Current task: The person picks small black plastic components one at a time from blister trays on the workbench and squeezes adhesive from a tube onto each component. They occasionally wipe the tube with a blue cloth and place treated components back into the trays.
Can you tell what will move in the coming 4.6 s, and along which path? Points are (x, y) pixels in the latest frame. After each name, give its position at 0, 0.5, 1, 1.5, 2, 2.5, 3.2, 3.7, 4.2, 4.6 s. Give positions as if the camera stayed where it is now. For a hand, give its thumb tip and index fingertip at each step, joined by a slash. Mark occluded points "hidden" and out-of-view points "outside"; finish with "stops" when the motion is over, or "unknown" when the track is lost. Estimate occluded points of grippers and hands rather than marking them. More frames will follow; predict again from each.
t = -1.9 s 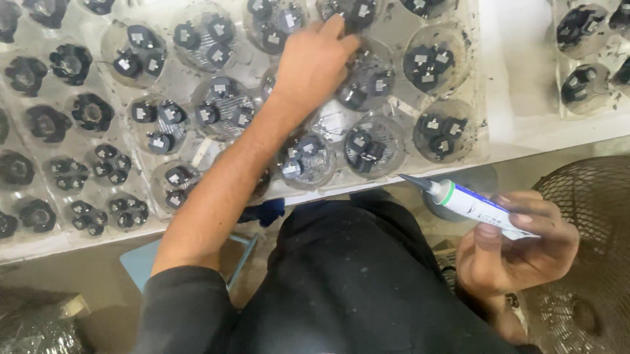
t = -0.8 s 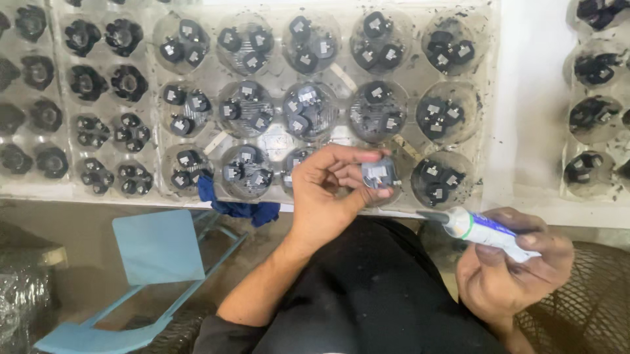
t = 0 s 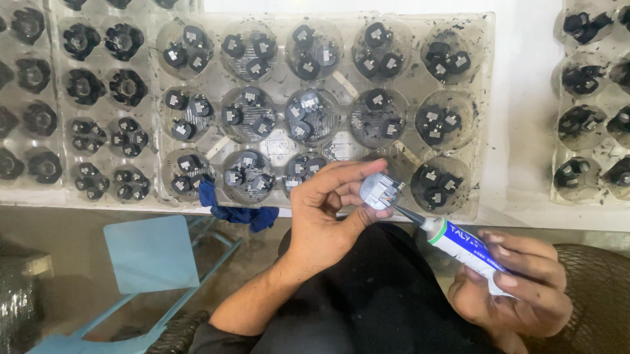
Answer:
white and blue adhesive tube: (463, 247) (451, 245) (451, 247) (463, 238) (460, 239) (462, 229) (484, 224) (474, 221) (469, 207) (444, 200)
small black plastic component: (379, 191) (379, 189) (378, 187) (388, 195) (393, 201) (386, 189) (367, 128) stops
small black plastic component: (310, 101) (310, 101) (310, 101) (310, 101) (310, 101) (310, 101) (310, 101) (315, 102) (326, 131) (343, 166)
left hand: (384, 208)/(382, 164) (386, 209)/(384, 162) (385, 208)/(381, 162) (389, 213)/(394, 174) (387, 217)/(398, 183) (377, 203)/(385, 170) (377, 140)/(356, 121) (319, 108)/(308, 94) (335, 145)/(332, 114) (360, 178)/(345, 147)
right hand: (464, 260)/(511, 267) (454, 252)/(486, 271) (458, 254)/(481, 272) (474, 250)/(506, 261) (469, 246)/(499, 264) (476, 243)/(504, 251) (502, 235)/(532, 247) (494, 232)/(522, 238) (492, 218)/(502, 210) (460, 221)/(475, 206)

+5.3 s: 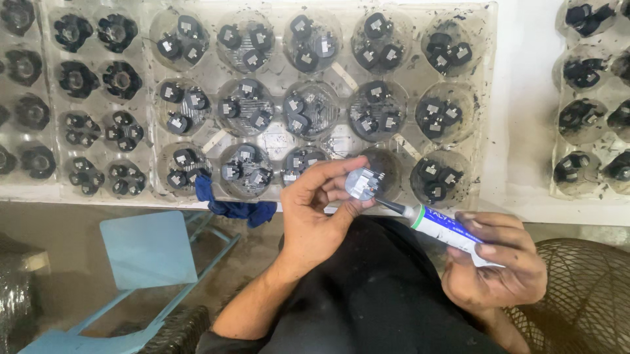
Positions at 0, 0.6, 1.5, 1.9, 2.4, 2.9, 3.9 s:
white and blue adhesive tube: (448, 231) (445, 237) (441, 236) (463, 232) (455, 224) (491, 216) (533, 198)
small black plastic component: (362, 184) (371, 190) (380, 190) (385, 196) (384, 194) (300, 112) (325, 114)
left hand: (366, 199)/(361, 161) (376, 209)/(372, 167) (385, 208)/(383, 167) (383, 214)/(392, 178) (377, 210)/(389, 179) (312, 132)/(289, 102) (310, 132)/(286, 125)
right hand: (452, 238)/(488, 243) (448, 247)/(481, 258) (448, 247)/(479, 257) (473, 237)/(514, 247) (462, 234)/(497, 242) (500, 225)/(535, 233) (548, 213)/(586, 222)

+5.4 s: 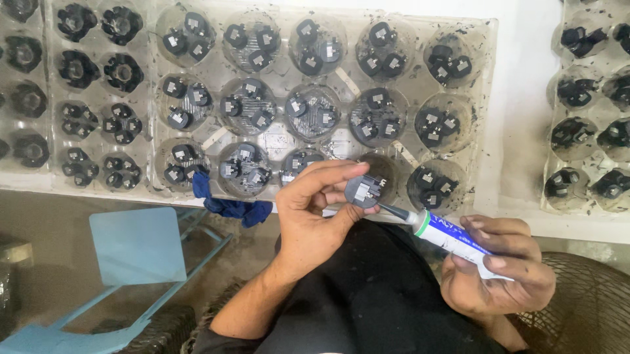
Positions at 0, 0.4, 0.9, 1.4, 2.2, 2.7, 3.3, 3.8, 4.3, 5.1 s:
white and blue adhesive tube: (451, 238) (442, 240) (445, 239) (446, 238) (457, 233) (449, 223) (457, 198) (457, 204) (452, 220) (441, 227)
small black plastic component: (363, 191) (367, 194) (371, 191) (370, 189) (387, 200) (370, 192) (297, 134) (299, 140) (306, 130) (308, 131)
left hand: (369, 200)/(362, 167) (374, 210)/(369, 169) (378, 210)/(374, 167) (379, 211)/(373, 166) (384, 218)/(397, 182) (363, 206)/(373, 171) (306, 147)/(290, 120) (310, 149)/(291, 127) (316, 136)/(294, 129) (290, 115)/(310, 98)
right hand: (460, 244)/(499, 251) (445, 253)/(481, 263) (449, 254)/(481, 265) (451, 248)/(486, 261) (459, 243)/(499, 254) (457, 234)/(492, 240) (452, 212)/(472, 211) (471, 211)/(497, 216) (466, 227)/(492, 232) (453, 235)/(479, 241)

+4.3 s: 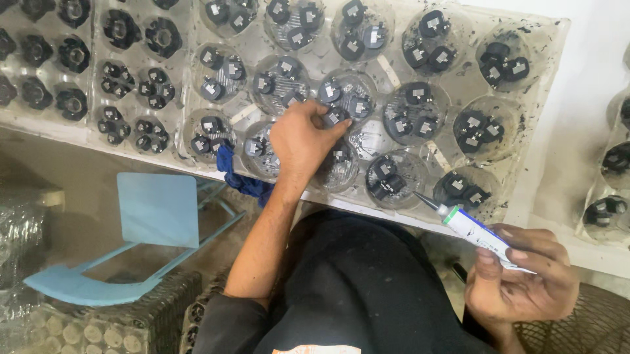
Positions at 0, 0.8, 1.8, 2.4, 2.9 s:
white and blue adhesive tube: (476, 233) (464, 238) (416, 252) (372, 243) (377, 291)
small black plastic component: (331, 91) (335, 95) (314, 104) (293, 149) (284, 182)
left hand: (345, 125)/(323, 115) (321, 100)/(345, 84) (322, 119)/(321, 92) (297, 158)/(297, 136) (296, 209)/(298, 182)
right hand: (491, 243)/(520, 252) (475, 249)/(504, 259) (424, 261)/(451, 270) (381, 252)/(402, 256) (388, 298)/(399, 304)

